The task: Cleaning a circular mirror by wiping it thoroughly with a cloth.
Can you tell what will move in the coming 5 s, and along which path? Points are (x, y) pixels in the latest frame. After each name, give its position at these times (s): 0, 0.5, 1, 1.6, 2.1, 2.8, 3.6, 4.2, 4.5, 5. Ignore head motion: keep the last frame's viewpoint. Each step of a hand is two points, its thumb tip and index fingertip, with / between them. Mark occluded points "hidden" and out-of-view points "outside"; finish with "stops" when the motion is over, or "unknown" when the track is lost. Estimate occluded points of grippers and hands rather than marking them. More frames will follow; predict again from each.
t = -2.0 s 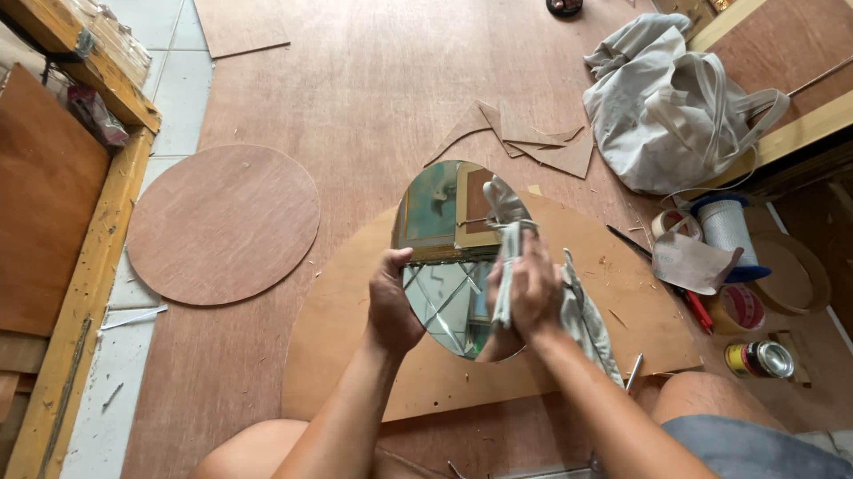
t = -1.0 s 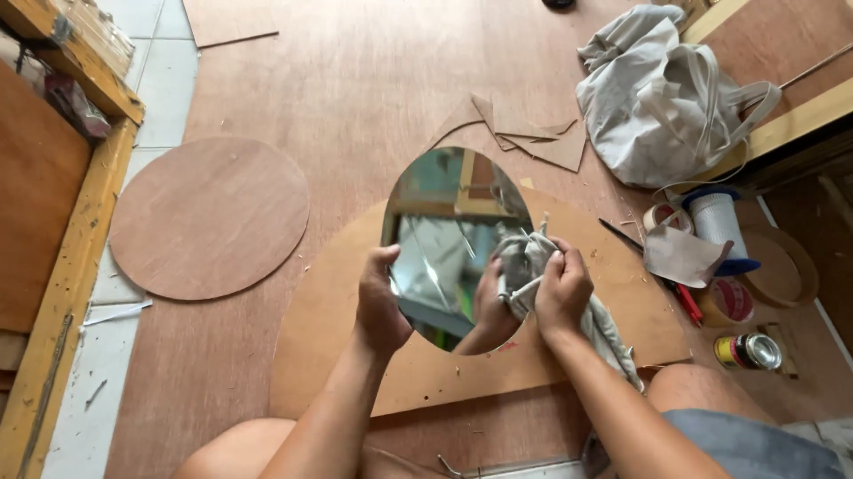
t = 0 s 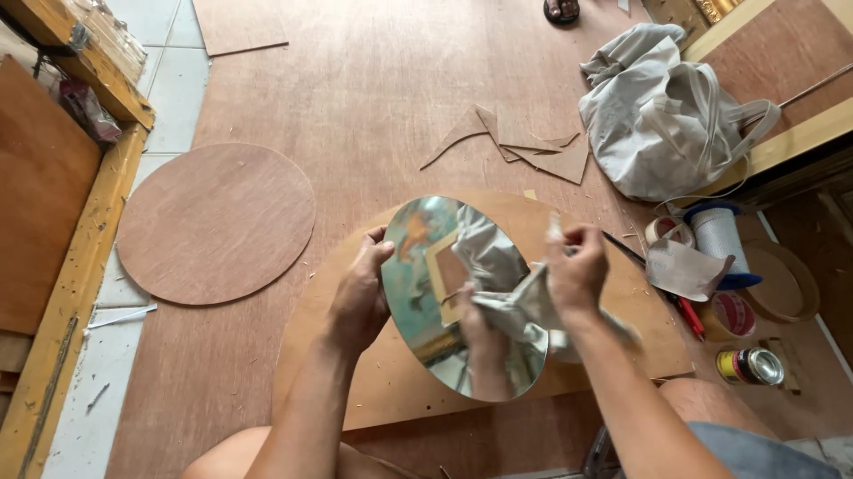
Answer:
round mirror: (465, 298) (452, 286) (455, 282) (458, 282) (457, 272) (453, 280) (523, 302) (540, 336) (532, 333) (587, 372)
light grey wiping cloth: (540, 306) (514, 293) (551, 202) (481, 258) (493, 285) (413, 270) (520, 187) (609, 252) (624, 258) (633, 316)
left hand: (392, 243)/(396, 231) (380, 225)/(392, 226) (381, 230)/(398, 224) (392, 233)/(378, 220) (380, 233)/(370, 223) (351, 209)/(413, 211) (507, 306)/(490, 276) (490, 371)/(494, 359) (455, 405)/(439, 418) (562, 370)/(559, 372)
right hand: (547, 235)/(562, 237) (463, 248)/(478, 215) (647, 163)/(649, 149) (469, 269)/(475, 237) (477, 292)/(486, 255) (382, 309)/(379, 262) (504, 269)/(488, 219) (639, 246)/(612, 248) (662, 236)/(614, 253) (597, 330)/(591, 331)

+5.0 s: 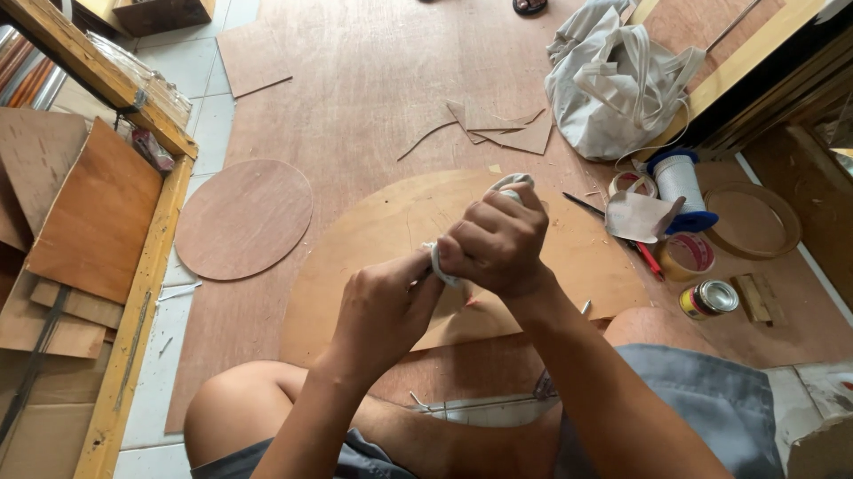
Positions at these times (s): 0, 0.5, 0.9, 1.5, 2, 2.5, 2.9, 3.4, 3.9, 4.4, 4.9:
round mirror: (460, 273) (457, 268) (449, 266) (459, 269) (451, 259) (460, 262) (458, 264) (477, 279) (453, 252) (401, 260) (410, 259)
light grey wiping cloth: (480, 224) (522, 210) (513, 205) (523, 207) (510, 209) (485, 227) (520, 240) (474, 238) (525, 195) (453, 237) (494, 226)
left hand: (437, 271)/(439, 275) (398, 281)/(417, 276) (419, 301)/(422, 281) (429, 277)/(434, 277) (431, 290)/(434, 281) (444, 271)/(451, 267) (411, 286)/(419, 279) (468, 259)/(456, 266) (441, 247)/(455, 240) (331, 209)/(363, 210) (346, 204)/(372, 202)
right hand: (439, 231)/(462, 243) (542, 191)/(521, 216) (526, 170)/(527, 195) (529, 185)/(517, 207) (532, 158)/(536, 200) (497, 192)/(494, 222) (541, 217)/(518, 224) (477, 207)/(491, 227) (529, 171)/(521, 191) (474, 215)/(480, 203) (480, 241)/(491, 220)

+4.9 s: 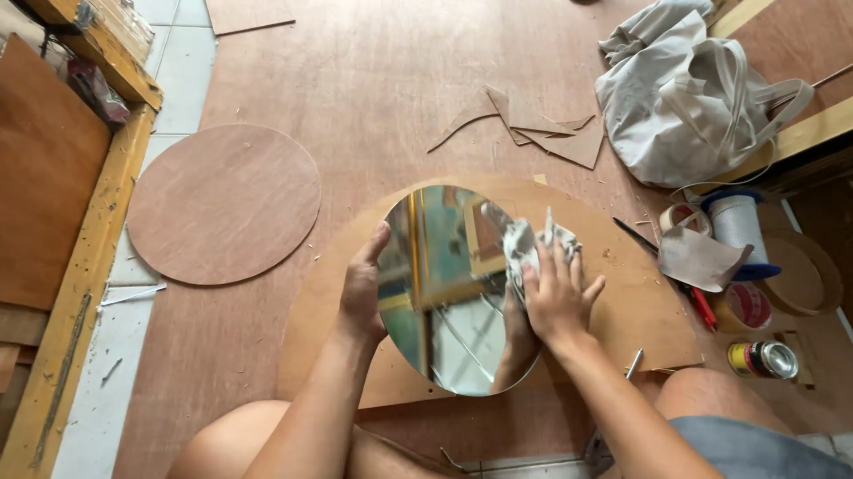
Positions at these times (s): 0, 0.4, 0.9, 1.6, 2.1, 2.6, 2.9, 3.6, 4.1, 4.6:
round mirror: (460, 290) (462, 295) (460, 292) (448, 284) (445, 276) (439, 278) (445, 272) (446, 272) (451, 272) (438, 266)
light grey wiping cloth: (541, 250) (430, 202) (411, 241) (442, 212) (408, 230) (446, 282) (502, 285) (509, 263) (497, 271) (511, 265)
left hand: (390, 214)/(412, 210) (354, 216)/(415, 198) (353, 219)/(419, 213) (344, 214)/(396, 198) (365, 205)/(403, 193) (370, 222)/(392, 217) (374, 234)/(364, 218) (373, 221)/(385, 214) (368, 222)/(374, 217) (354, 185)/(376, 175)
right hand: (525, 267)/(536, 241) (411, 227)/(408, 190) (391, 288)/(376, 243) (417, 223)/(420, 186) (369, 257)/(370, 206) (422, 315)/(426, 265) (488, 316)/(490, 276) (479, 273)/(490, 241) (459, 290)/(480, 249) (490, 275)/(487, 262)

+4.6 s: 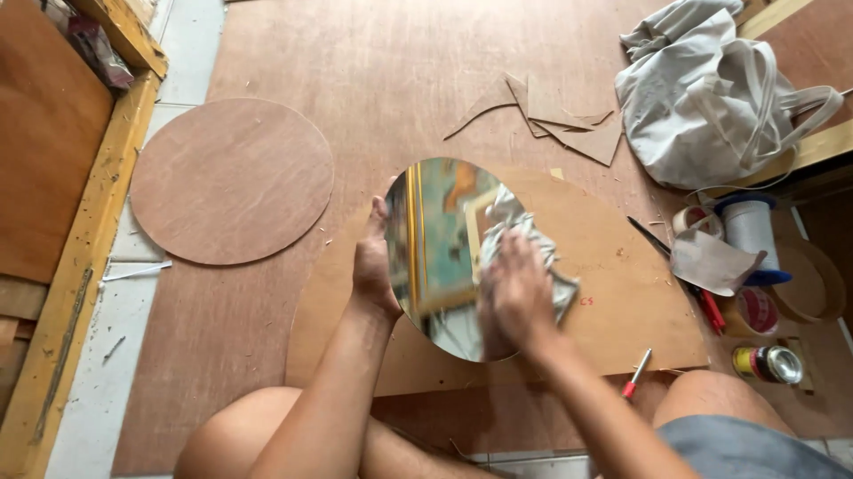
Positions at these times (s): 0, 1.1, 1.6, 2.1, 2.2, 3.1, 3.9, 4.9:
light grey wiping cloth: (525, 259) (530, 255) (544, 244) (541, 225) (521, 251) (470, 215) (485, 302) (568, 256)
left hand: (385, 172)/(400, 162) (384, 180)/(393, 166) (417, 190)/(394, 170) (399, 196)/(404, 184) (402, 188)/(405, 181) (409, 208)/(404, 192) (408, 209)/(411, 183) (420, 203)/(417, 169)
right hand: (503, 269)/(501, 255) (505, 270)/(509, 232) (506, 232)/(519, 210) (495, 218)/(512, 192) (480, 265)/(490, 229) (433, 222)/(443, 191) (440, 332)/(439, 288) (530, 260)/(537, 229)

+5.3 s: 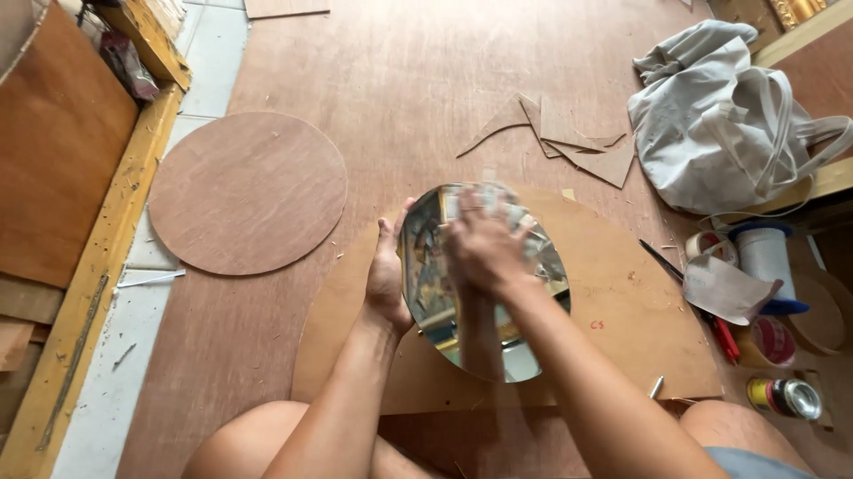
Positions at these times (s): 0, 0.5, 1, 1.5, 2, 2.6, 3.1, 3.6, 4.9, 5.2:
round mirror: (485, 282) (486, 290) (480, 286) (482, 284) (481, 283) (482, 283) (480, 271) (477, 273) (631, 351) (618, 358)
light grey wiping cloth: (490, 216) (438, 233) (467, 200) (459, 254) (459, 268) (446, 225) (441, 242) (594, 274) (719, 297) outside
left hand: (383, 218)/(416, 197) (357, 228)/(424, 204) (399, 219)/(432, 209) (408, 228)/(420, 215) (415, 225)/(442, 215) (395, 213)/(439, 201) (379, 196)/(437, 190) (424, 221)/(412, 214) (542, 391)/(558, 347) (595, 338)/(597, 331)
right hand: (458, 227)/(462, 194) (410, 258)/(403, 215) (439, 209)/(439, 180) (427, 278)/(422, 237) (428, 300)/(423, 252) (418, 245)/(414, 205) (403, 276)/(398, 231) (551, 286)/(556, 254) (758, 243)/(701, 250) (681, 307)/(663, 316)

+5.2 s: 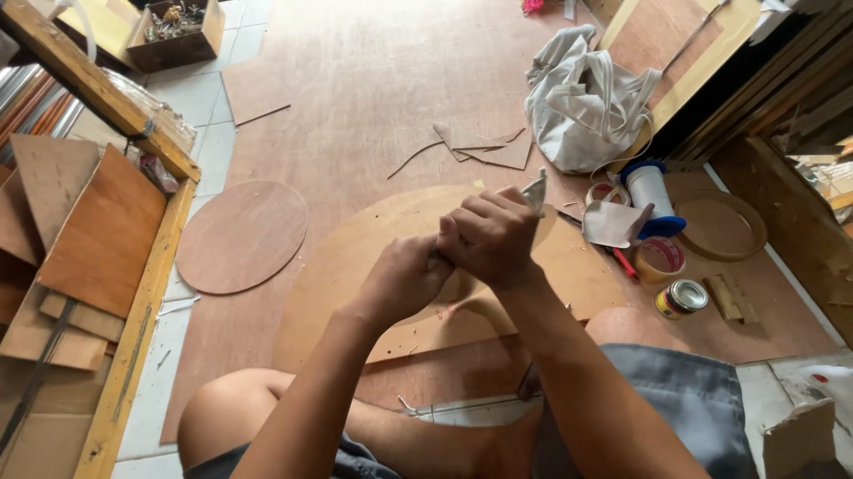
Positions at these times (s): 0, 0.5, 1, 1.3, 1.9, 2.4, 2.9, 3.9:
round mirror: (467, 277) (454, 262) (458, 254) (474, 277) (463, 257) (483, 274) (455, 253) (417, 240)
light grey wiping cloth: (533, 193) (507, 219) (504, 211) (545, 188) (519, 236) (517, 182) (503, 208) (696, 225)
left hand: (442, 264)/(448, 261) (424, 274)/(432, 257) (450, 271)/(453, 255) (457, 255)/(455, 255) (414, 285)/(426, 262) (448, 264)/(446, 262) (433, 272)/(444, 240) (330, 259)/(342, 260)
right hand: (444, 215)/(459, 231) (535, 195)/(516, 214) (523, 188)/(514, 195) (462, 210)/(470, 225) (548, 201)/(527, 210) (433, 216)/(450, 234) (521, 180)/(520, 202) (455, 232)/(452, 199)

